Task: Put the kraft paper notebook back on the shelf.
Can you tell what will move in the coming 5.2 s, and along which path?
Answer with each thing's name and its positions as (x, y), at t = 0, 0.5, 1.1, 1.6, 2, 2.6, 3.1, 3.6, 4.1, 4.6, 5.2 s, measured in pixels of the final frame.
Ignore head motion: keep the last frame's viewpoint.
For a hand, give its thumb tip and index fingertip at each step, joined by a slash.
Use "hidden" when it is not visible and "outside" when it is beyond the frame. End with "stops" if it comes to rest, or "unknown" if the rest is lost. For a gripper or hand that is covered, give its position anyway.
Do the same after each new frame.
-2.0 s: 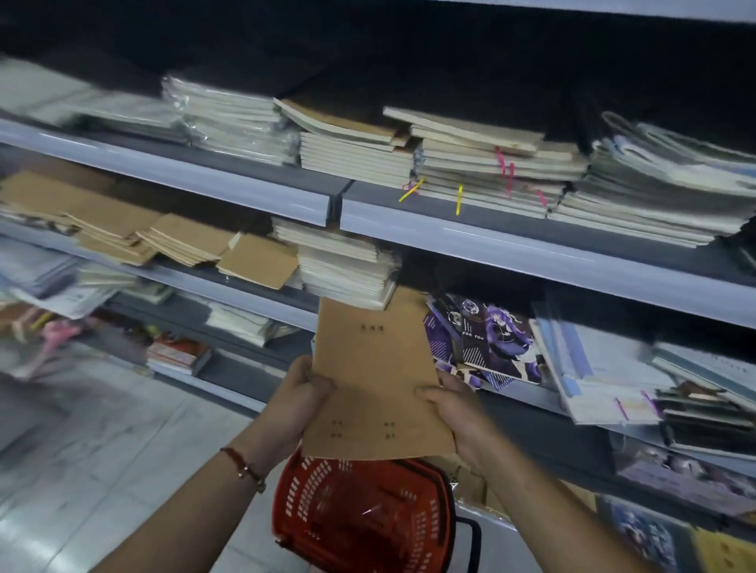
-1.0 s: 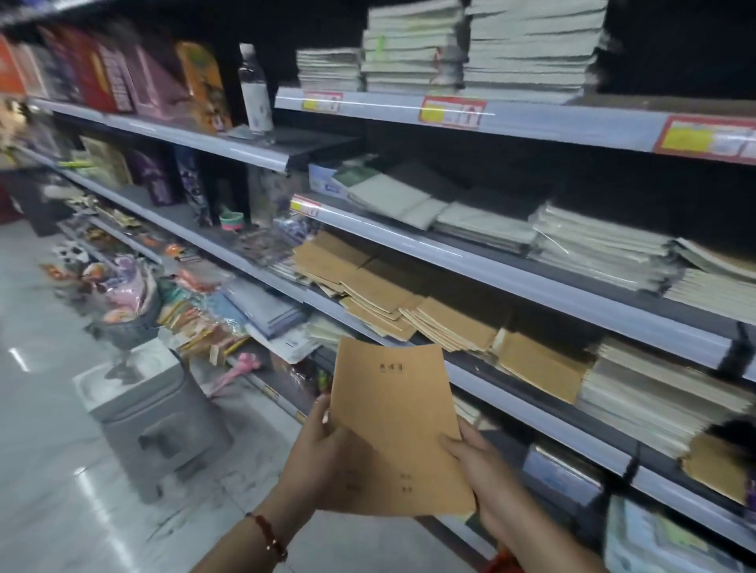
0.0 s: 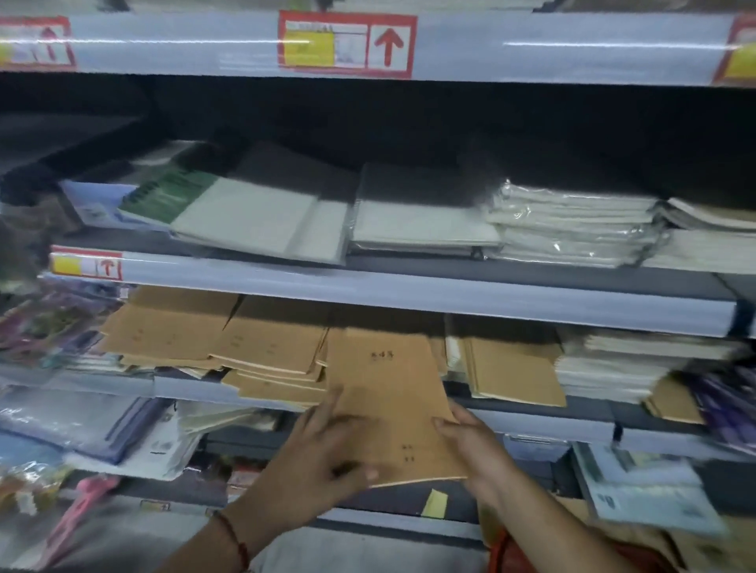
kraft paper notebook: (392, 408) (384, 383) (391, 347) (388, 350) (390, 344) stops
purple and black illustrated notebooks: (732, 396) (732, 396) (732, 396) (732, 396) (732, 396) (732, 396) (732, 396) (732, 396) (750, 403) (750, 390) (747, 394)
left hand: (377, 476)/(375, 421) (344, 447)/(355, 412) (368, 373)/(359, 356) (363, 368)/(364, 347) (422, 401)/(432, 371) (754, 563)/(707, 494) outside outside outside outside outside
right hand: (436, 424)/(425, 402) (380, 471)/(389, 413) (423, 390)/(402, 359) (405, 381)/(402, 346) (465, 419)/(482, 384) outside outside outside outside outside outside

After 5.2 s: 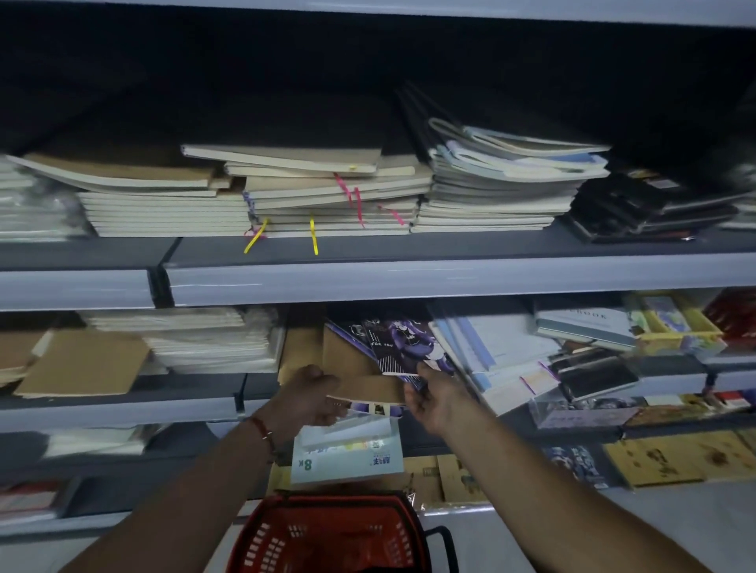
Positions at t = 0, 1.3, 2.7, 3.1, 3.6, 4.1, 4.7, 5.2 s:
plain kraft paper notebook: (358, 372) (293, 444) outside outside outside outside outside outside
left hand: (340, 383)/(341, 387) (228, 435)/(248, 423) outside outside outside outside outside outside/(99, 482)
right hand: (410, 367)/(407, 375) (333, 470)/(332, 454) outside outside outside outside outside/(6, 370) outside/(178, 556)

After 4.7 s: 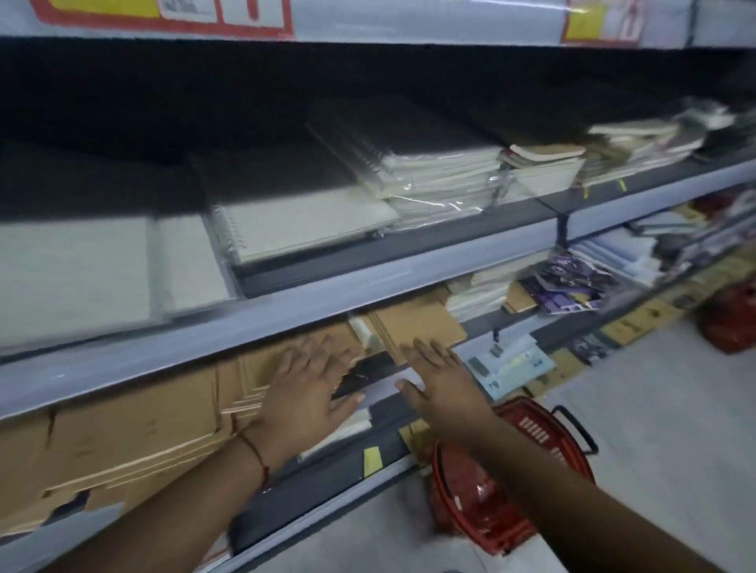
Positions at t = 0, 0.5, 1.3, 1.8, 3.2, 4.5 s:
kraft paper notebook with lined title: hidden hidden (581, 300) (581, 300) (575, 287) (599, 338)
left hand: (360, 394)/(351, 350) (599, 424)/(559, 371) (646, 334)/(618, 320) (611, 311)/(587, 300) (585, 306)/(580, 303) (596, 327)/(592, 305)
right hand: (399, 375)/(403, 341) (625, 422)/(628, 388) (678, 348)/(667, 325) (637, 283)/(630, 288) (600, 275)/(603, 279) (614, 322)/(599, 327)

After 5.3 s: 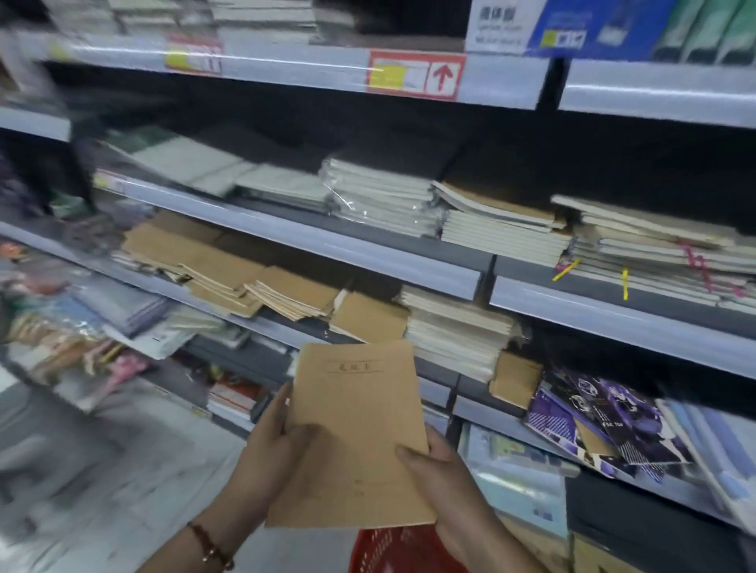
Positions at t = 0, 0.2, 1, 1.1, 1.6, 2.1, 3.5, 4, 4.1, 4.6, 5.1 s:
kraft paper notebook with lined title: (354, 435) (303, 413) (239, 322) (249, 317) (271, 303) (289, 286) (297, 285) stops
left hand: (311, 424)/(304, 380) (260, 425)/(261, 383) (191, 324)/(194, 293) (202, 317)/(209, 286) (229, 341)/(245, 326) (260, 305)/(269, 304) (326, 383)/(375, 364) (469, 508)/(509, 466) (498, 508)/(532, 464) (588, 467)/(590, 438) (596, 451)/(578, 429)
right hand: (393, 448)/(394, 423) (344, 425)/(342, 405) (264, 341)/(268, 329) (270, 335)/(276, 324) (285, 313)/(293, 310) (285, 312)/(283, 303) (374, 436)/(423, 433) outside outside (640, 493)/(684, 507) (659, 447)/(654, 464)

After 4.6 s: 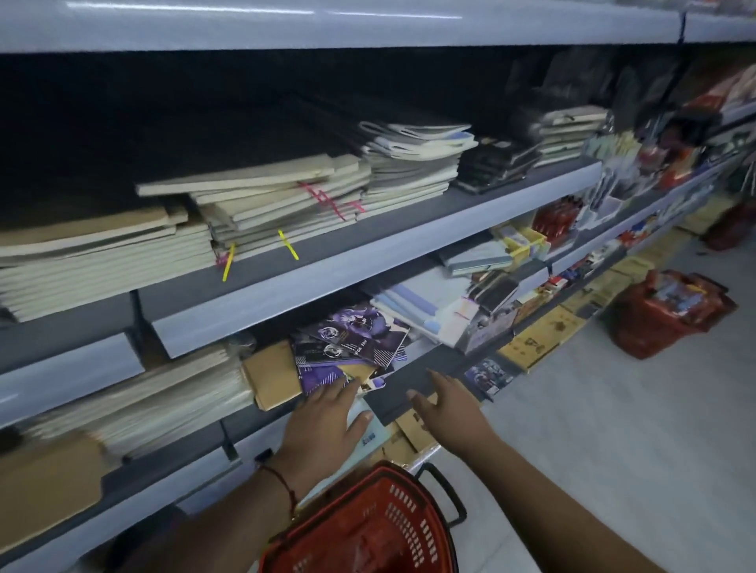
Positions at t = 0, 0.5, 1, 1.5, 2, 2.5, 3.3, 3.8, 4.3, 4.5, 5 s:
kraft paper notebook with bold title: (357, 372) (357, 372) (357, 372) (342, 358) (318, 373) (322, 427) (300, 517) outside outside outside outside
left hand: (369, 409)/(356, 376) (366, 382)/(345, 373) (369, 357)/(375, 366) (357, 352)/(354, 356) (304, 404)/(301, 404) (272, 479)/(287, 477) outside/(267, 557) outside outside outside unknown
right hand: (405, 390)/(426, 369) (393, 338)/(397, 351) (380, 337)/(381, 352) (381, 339)/(384, 348) (385, 331)/(388, 341) (390, 334)/(393, 333) (347, 485)/(326, 449) (345, 536)/(303, 507) outside outside outside

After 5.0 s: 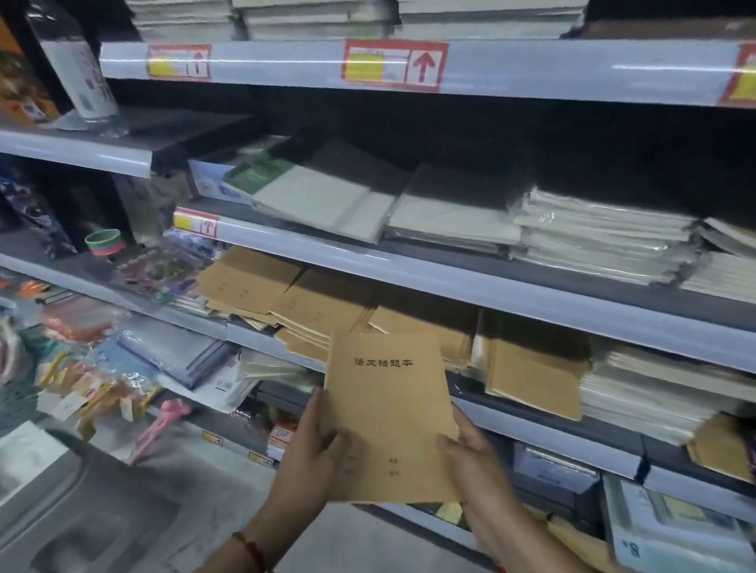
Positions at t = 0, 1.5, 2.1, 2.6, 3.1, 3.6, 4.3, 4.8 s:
kraft paper notebook with bold title: (390, 416) (416, 336) (420, 329) stops
small kraft paper notebook: (535, 370) (535, 370) (535, 370) (535, 370) (535, 370) (533, 372) (539, 389) (523, 454)
left hand: (351, 425)/(345, 385) (392, 367)/(393, 352) (397, 355)/(399, 336) (390, 360)/(406, 342) (477, 368)/(479, 373) (506, 382)/(497, 379) (511, 416)/(513, 399) (499, 436)/(500, 424)
right hand: (439, 440)/(435, 405) (437, 376)/(423, 349) (432, 363)/(430, 327) (416, 374)/(427, 343) (547, 419)/(548, 410) (569, 389)/(572, 398) (574, 406)/(567, 413) (560, 482)/(551, 468)

